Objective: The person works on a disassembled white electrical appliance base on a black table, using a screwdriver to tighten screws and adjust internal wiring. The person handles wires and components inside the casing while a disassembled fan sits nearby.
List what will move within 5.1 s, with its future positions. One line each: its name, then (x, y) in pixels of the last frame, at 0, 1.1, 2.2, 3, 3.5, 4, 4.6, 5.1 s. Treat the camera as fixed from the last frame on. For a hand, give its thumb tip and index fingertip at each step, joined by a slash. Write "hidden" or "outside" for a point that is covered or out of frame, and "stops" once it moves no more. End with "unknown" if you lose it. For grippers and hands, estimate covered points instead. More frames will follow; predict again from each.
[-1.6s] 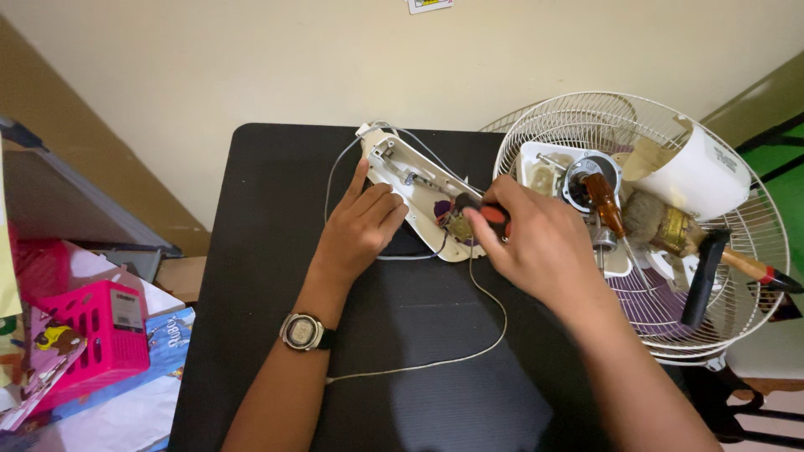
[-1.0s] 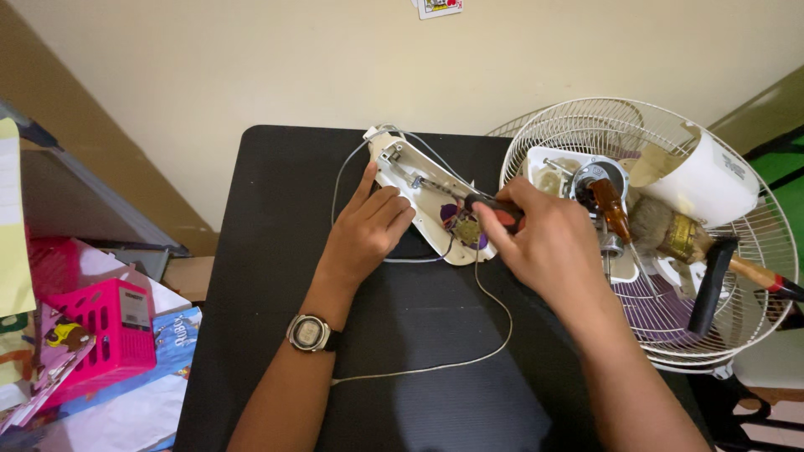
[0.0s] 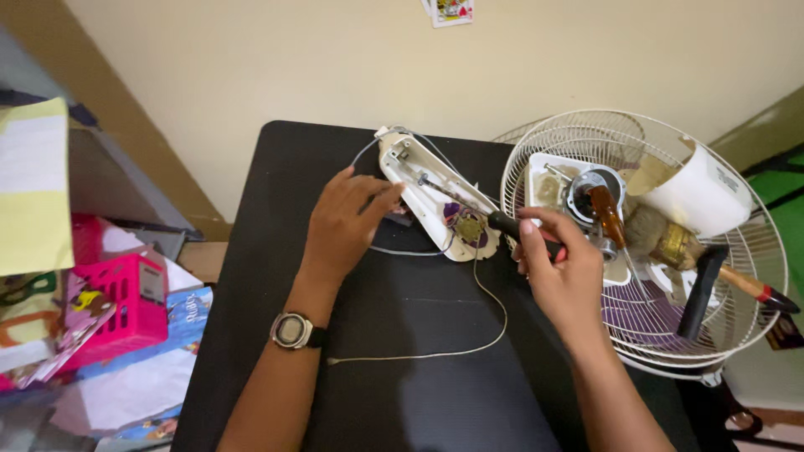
red and black screwdriver: (495, 221) (445, 255) (427, 271) stops
white fan base casing with wiring: (441, 196) (441, 196) (421, 184) stops
left hand: (379, 204)/(397, 188) (350, 215)/(347, 212) (387, 230)/(414, 201) (391, 237)/(416, 208) (392, 235)/(415, 208) (393, 234)/(417, 209) (392, 236)/(418, 210) (387, 229)/(412, 201)
right hand: (524, 229)/(522, 215) (459, 279)/(456, 257) (434, 198)/(449, 143) (424, 183)/(439, 160) (422, 184)/(440, 162) (420, 178)/(440, 164) (432, 183)/(438, 145) (451, 203)/(419, 175)

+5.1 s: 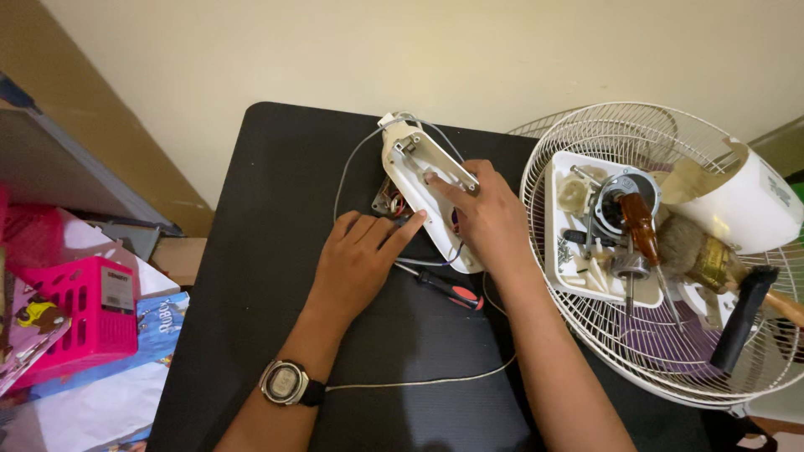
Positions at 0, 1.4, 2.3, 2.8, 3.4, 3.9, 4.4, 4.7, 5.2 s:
left hand: (394, 241)/(423, 210) (441, 217)/(435, 170) (432, 222)/(427, 187) (430, 221)/(421, 182) (430, 218)/(421, 182) (425, 218)/(413, 185) (424, 217)/(412, 179) (416, 213)/(418, 172) (399, 200)/(370, 137)
right hand: (466, 210)/(431, 178) (455, 215)/(450, 212) (464, 209)/(464, 207) (453, 220)/(457, 207) (450, 228)/(449, 213) (449, 230)/(445, 216) (451, 230)/(447, 216) (447, 225)/(449, 215) (433, 205)/(436, 195)

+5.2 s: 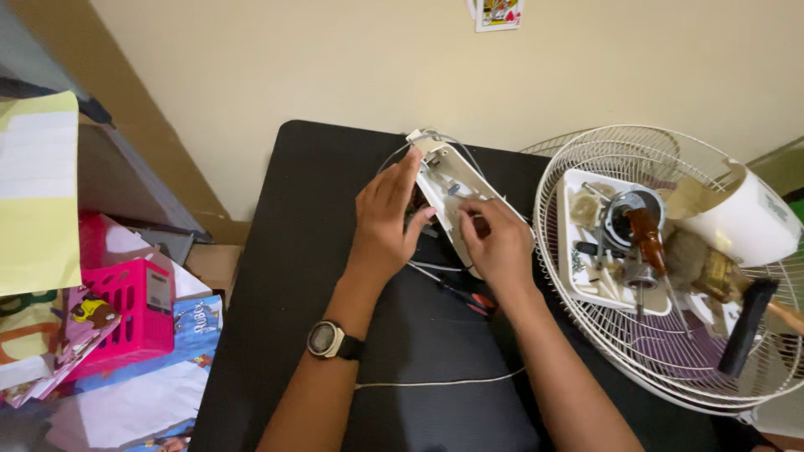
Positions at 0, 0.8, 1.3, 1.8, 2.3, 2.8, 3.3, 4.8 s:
white fan base casing with wiring: (459, 196) (460, 193) (460, 193) (458, 190) (457, 191) (459, 192) (462, 198) (486, 214)
left hand: (433, 211)/(412, 153) (436, 213)/(415, 158) (437, 215)/(417, 160) (436, 215)/(418, 160) (436, 215)/(419, 161) (439, 216)/(418, 161) (440, 215)/(421, 161) (417, 257)/(419, 217)
right hand: (462, 217)/(465, 207) (459, 204)/(461, 193) (454, 203)/(455, 195) (456, 203)/(458, 195) (455, 202)/(457, 196) (454, 204)/(455, 196) (478, 216)/(465, 196) (470, 294)/(469, 276)

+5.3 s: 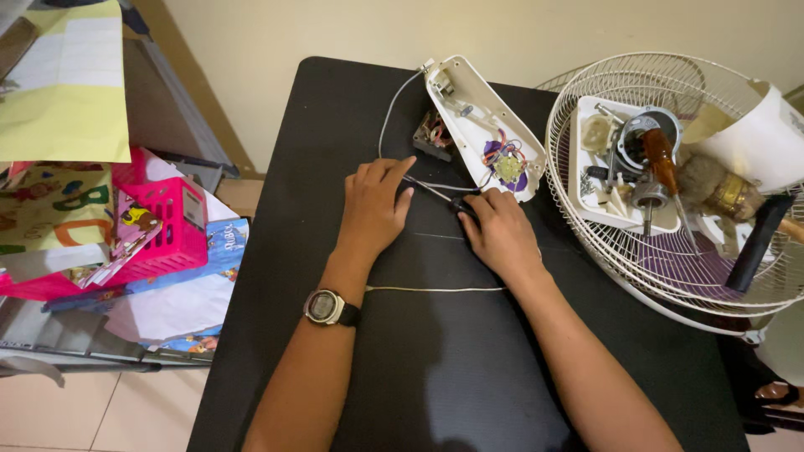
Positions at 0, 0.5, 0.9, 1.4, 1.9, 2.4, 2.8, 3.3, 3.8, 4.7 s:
red and black screwdriver: (460, 207) (475, 196) (516, 169) (536, 156) (533, 130) (539, 128) (533, 125) (532, 126) (537, 127) (528, 127)
left hand: (410, 193)/(412, 159) (404, 191)/(403, 155) (416, 171)/(417, 125) (448, 113)/(426, 53) (455, 133)/(423, 63) (457, 136)/(427, 63) stops
right hand: (462, 216)/(468, 200) (477, 208)/(484, 195) (520, 178)/(526, 165) (539, 170)/(555, 151) (539, 141)/(554, 120) (545, 136)/(556, 123) (541, 136)/(549, 117) (539, 135)/(549, 120) (543, 135)/(560, 117) (534, 146)/(539, 125)

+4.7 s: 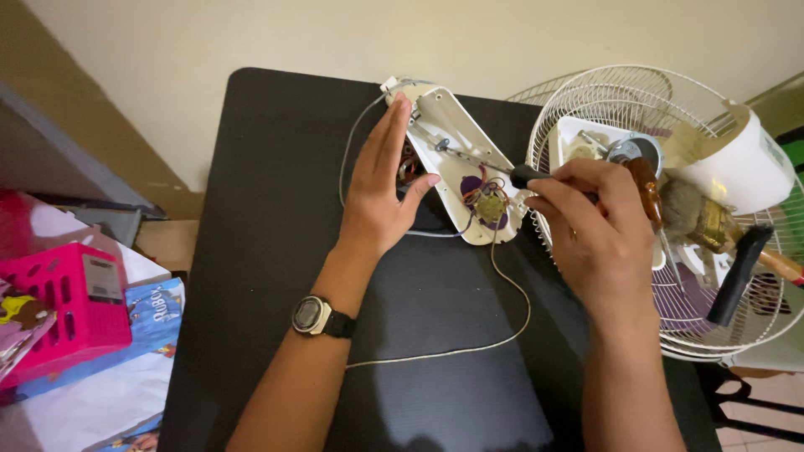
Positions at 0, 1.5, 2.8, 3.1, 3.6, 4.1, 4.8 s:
red and black screwdriver: (521, 176) (514, 193) (498, 184) (508, 198) (512, 206) (513, 198) (507, 193)
left hand: (439, 178)/(404, 101) (426, 190)/(450, 85) (424, 188)/(440, 86) stops
right hand: (532, 200)/(539, 180) (540, 231)/(544, 202) (508, 210)/(542, 204) (518, 229)/(541, 214) (519, 241)/(546, 228) (520, 218)/(551, 217) (518, 212)/(547, 214)

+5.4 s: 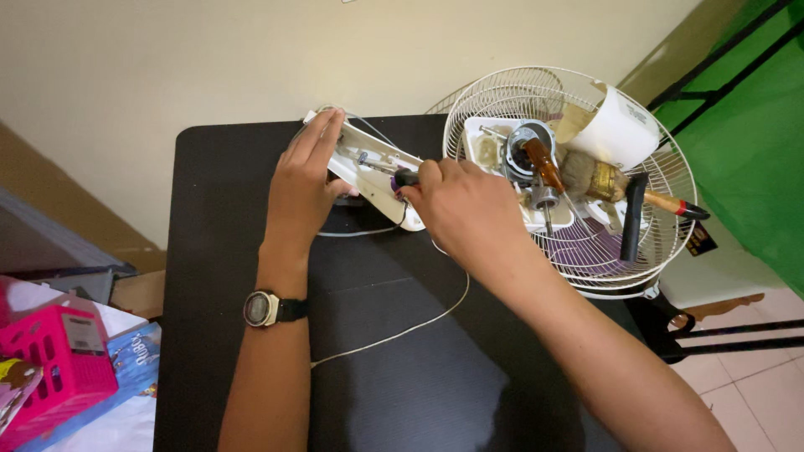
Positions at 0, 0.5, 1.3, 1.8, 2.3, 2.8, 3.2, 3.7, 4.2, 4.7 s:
red and black screwdriver: (403, 178) (406, 189) (424, 181) (422, 160) (421, 173) (422, 171) (422, 175) (421, 170) (427, 178) (430, 172)
white fan base casing with wiring: (374, 172) (375, 167) (368, 151) (366, 150) stops
left hand: (355, 193)/(341, 111) (355, 191)/(339, 118) (366, 184)/(349, 126) (363, 187)/(350, 130) (365, 188)/(350, 129) (363, 187)/(351, 131) (364, 189)/(353, 133) (363, 186)/(354, 135) (364, 185)/(349, 132) (363, 187)/(357, 137)
right hand: (402, 195)/(433, 188) (411, 207)/(424, 190) (435, 205)/(444, 180) (439, 177)/(446, 154) (432, 182)/(446, 177) (424, 186)/(436, 175) (424, 196)/(445, 175) (424, 185)/(443, 179) (429, 193)/(441, 174) (424, 182)/(441, 176)

